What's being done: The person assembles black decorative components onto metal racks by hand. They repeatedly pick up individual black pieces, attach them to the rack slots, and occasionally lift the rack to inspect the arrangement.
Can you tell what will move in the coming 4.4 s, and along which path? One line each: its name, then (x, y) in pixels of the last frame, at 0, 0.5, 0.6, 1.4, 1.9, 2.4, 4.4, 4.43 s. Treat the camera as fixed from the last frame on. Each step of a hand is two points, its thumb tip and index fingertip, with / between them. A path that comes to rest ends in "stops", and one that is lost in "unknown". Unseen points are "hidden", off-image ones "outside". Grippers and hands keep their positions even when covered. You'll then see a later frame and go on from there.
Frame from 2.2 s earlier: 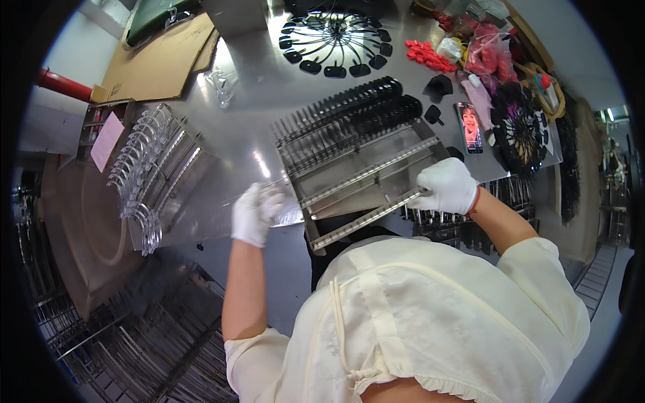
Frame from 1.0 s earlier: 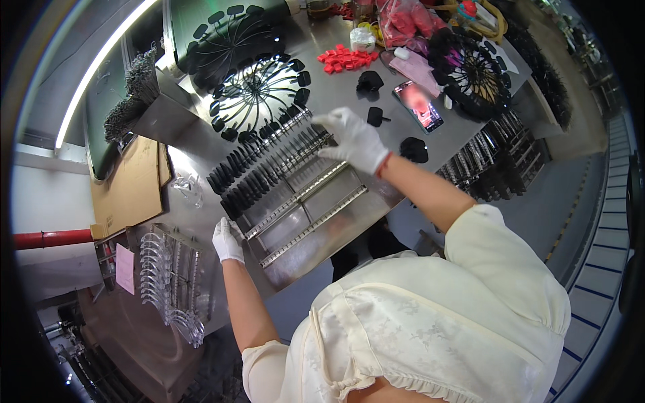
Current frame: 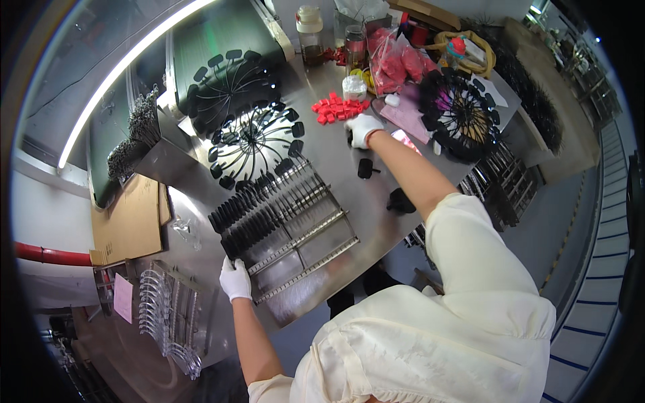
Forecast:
stack of black lenses: (355, 136) (288, 275) (293, 286) (287, 289) (247, 308) (256, 307) (289, 294) (287, 296)
left hand: (237, 259)/(229, 251) (312, 283)/(310, 261) (315, 288)/(316, 274) (297, 295)/(305, 286) (246, 297)/(248, 287) (252, 296)/(256, 287) (280, 280)/(271, 261) (278, 281)/(270, 262)
right hand: (354, 138)/(350, 126) (303, 296)/(286, 278) (296, 306)/(283, 290) (297, 308)/(270, 278) (267, 271)/(246, 249) (269, 274)/(250, 269) (303, 250)/(283, 231) (302, 250)/(283, 230)

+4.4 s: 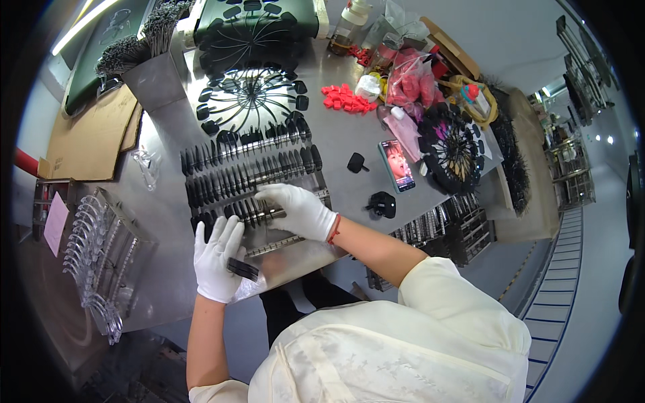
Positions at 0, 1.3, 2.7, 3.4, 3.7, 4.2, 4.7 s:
stack of black lenses: (243, 269) (189, 276) (272, 206) (280, 205) (281, 208) (293, 209) (295, 205)
left hand: (237, 249)/(238, 224) (214, 264)/(216, 248) (262, 255)/(268, 248) (260, 246)/(266, 239) (260, 247)/(265, 238) (255, 249)/(262, 240) (241, 256)/(247, 249)
right hand: (272, 223)/(260, 194) (235, 259)/(215, 209) (277, 221)/(264, 208) (282, 217)/(268, 200) (282, 221)/(271, 201) (289, 220)/(279, 207) (300, 221)/(285, 209)

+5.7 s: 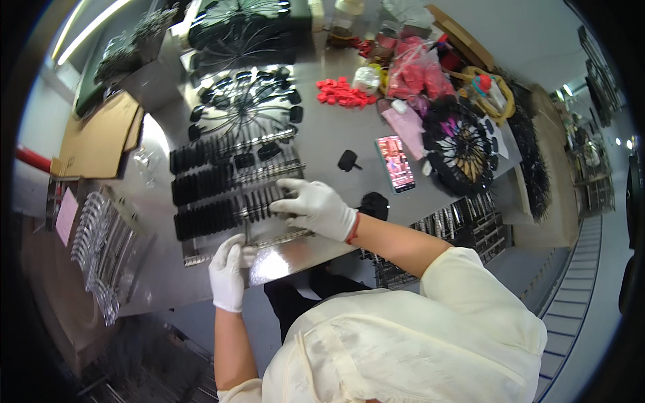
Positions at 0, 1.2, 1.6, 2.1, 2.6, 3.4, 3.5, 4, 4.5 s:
metal slotted rack with black lenses: (240, 195) (240, 195) (240, 195) (240, 195) (244, 216) (247, 220) (247, 218) (255, 233) (258, 235)
stack of black lenses: (282, 201) (261, 222) hidden hidden hidden hidden hidden hidden hidden
thin metal rod: hidden hidden hidden hidden (135, 38) (86, 254) (127, 257) (151, 266) (189, 245)
left hand: (236, 244)/(242, 236) (181, 250)/(159, 222) (127, 224)/(132, 218) (134, 67)/(127, 61) (142, 42)/(140, 38) (59, 253)/(62, 248) (105, 252)/(111, 250) (90, 265)/(99, 262) (130, 232)/(139, 235)
right hand: (291, 221)/(276, 204) (265, 235)/(255, 202) (253, 232)/(241, 192) (320, 244)/(341, 206) (330, 263)/(339, 259) (328, 267)/(336, 263) (329, 264)/(336, 250) (346, 266)/(353, 252) (357, 262)/(361, 248)

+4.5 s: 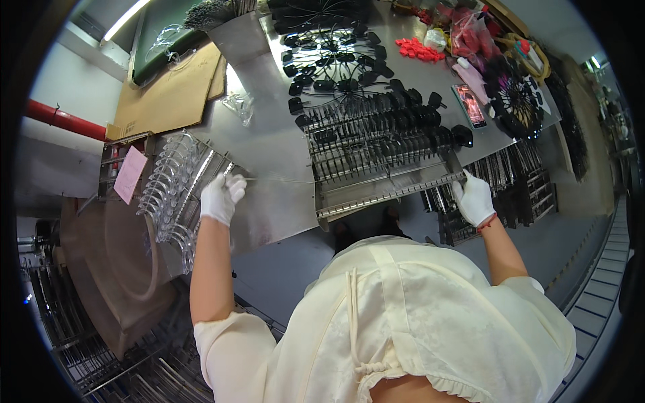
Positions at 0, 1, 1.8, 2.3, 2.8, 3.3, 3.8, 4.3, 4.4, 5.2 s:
metal slotted rack with black lenses: (381, 151) (373, 157) (368, 161) (367, 161) (364, 186) (359, 178) (369, 189) (370, 192) (370, 193) (365, 201)
thin metal rod: (287, 181) (309, 183) (317, 186) (360, 184) hidden hidden hidden hidden hidden hidden
black spoked wheel of lenses: (334, 55) (334, 55) (334, 55) (334, 55) (334, 55) (334, 55) (339, 57) (335, 45) (333, 47) (330, 29)
black spoked wheel of lenses: (322, 14) (322, 14) (322, 14) (322, 14) (322, 14) (322, 14) (322, 14) (322, 14) (322, 14) (329, 26)
left hand: (219, 173)/(229, 175) (246, 178)/(265, 181) (237, 186)/(249, 189) (263, 185)/(274, 185) (294, 213)/(295, 227) (300, 221)/(299, 220) (314, 248)/(311, 219) (323, 255)/(315, 232) stops
right hand: (455, 182)/(456, 171) (448, 184)/(451, 175) (446, 189)/(449, 178) (445, 192)/(448, 182) (431, 216)/(434, 210) (423, 197)/(430, 206) (363, 70)/(363, 72) (363, 52)/(364, 51) (363, 52)/(363, 51) (342, 40)/(344, 41)

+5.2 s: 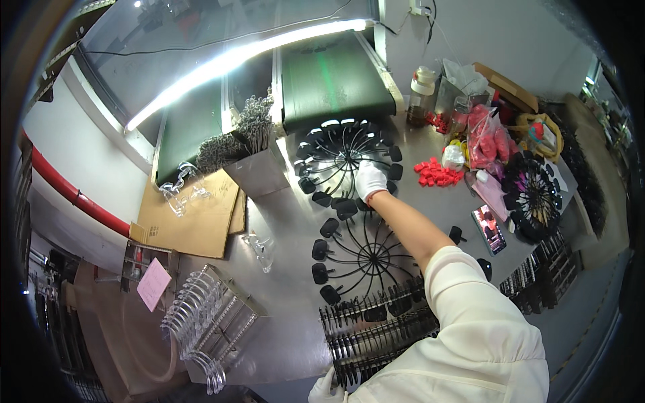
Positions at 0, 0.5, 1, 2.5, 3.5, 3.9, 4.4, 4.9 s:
metal slotted rack with black lenses: (383, 338) (381, 288) stops
black spoked wheel of lenses: (371, 259) (371, 259) (371, 259) (311, 254) (317, 358) (319, 369) (357, 338) (371, 341)
black spoked wheel of lenses: (349, 161) (344, 99) (315, 277) (312, 249) (284, 337) (298, 353) (358, 341) (380, 354)
black spoked wheel of lenses: (348, 155) (342, 92) (314, 275) (312, 247) (286, 343) (301, 357) (359, 342) (378, 356)
left hand: (340, 385)/(334, 365) (266, 309)/(258, 291) (355, 314)/(311, 238) (368, 292)/(319, 199) outside/(323, 329) (342, 361)/(347, 293) (396, 388)/(430, 304) outside/(412, 318)
right hand: (361, 168)/(363, 167) (362, 133)/(369, 124) (355, 300)/(341, 261) (345, 221)/(329, 238) (371, 258)/(363, 226) (435, 270)/(425, 270) (467, 235)/(457, 222) (467, 230)/(458, 197)

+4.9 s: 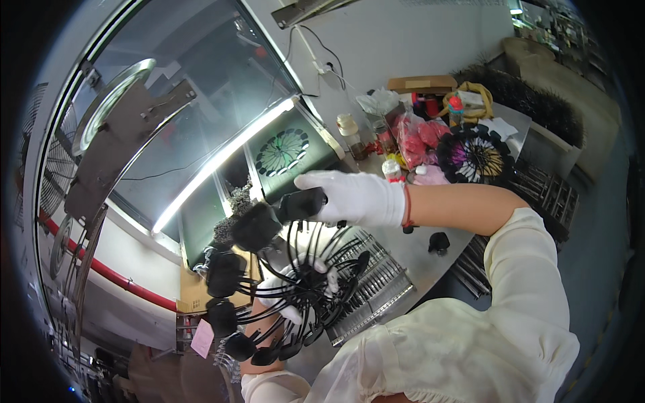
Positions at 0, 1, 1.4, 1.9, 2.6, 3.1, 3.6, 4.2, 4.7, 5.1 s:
black spoked wheel of lenses: (302, 282) (269, 266) (293, 274) (292, 272) (282, 284) (276, 283) (297, 272) (290, 278) (297, 276) (316, 277)
black spoked wheel of lenses: (300, 282) (267, 267) (290, 275) (289, 271) (271, 280) (272, 287) (291, 270) (285, 274) (291, 272) (308, 272)
black spoked wheel of lenses: (298, 282) (265, 268) (288, 276) (287, 271) (264, 272) (269, 287) (293, 258) (282, 267) (288, 264) (302, 260)
small stack of black lenses: (302, 204) (359, 218) (287, 218) (369, 222) (416, 223) (407, 215) (415, 209) stops
left hand: (294, 318)/(317, 264) (286, 277)/(290, 247) (314, 275)/(326, 251) (313, 286)/(321, 255) (276, 274)/(253, 251) (281, 307)/(261, 265) (296, 271)/(299, 244) (284, 260)/(290, 247) (299, 258)/(281, 235) (331, 261)/(293, 235)
right hand: (326, 213)/(307, 201) (368, 233)/(365, 227) (312, 223)/(299, 212) (326, 234)/(304, 223) (419, 224)/(410, 227) (414, 222)/(408, 212) (314, 261)/(311, 246) (321, 273)/(318, 261) (328, 281)/(324, 272) (333, 290)/(323, 279)

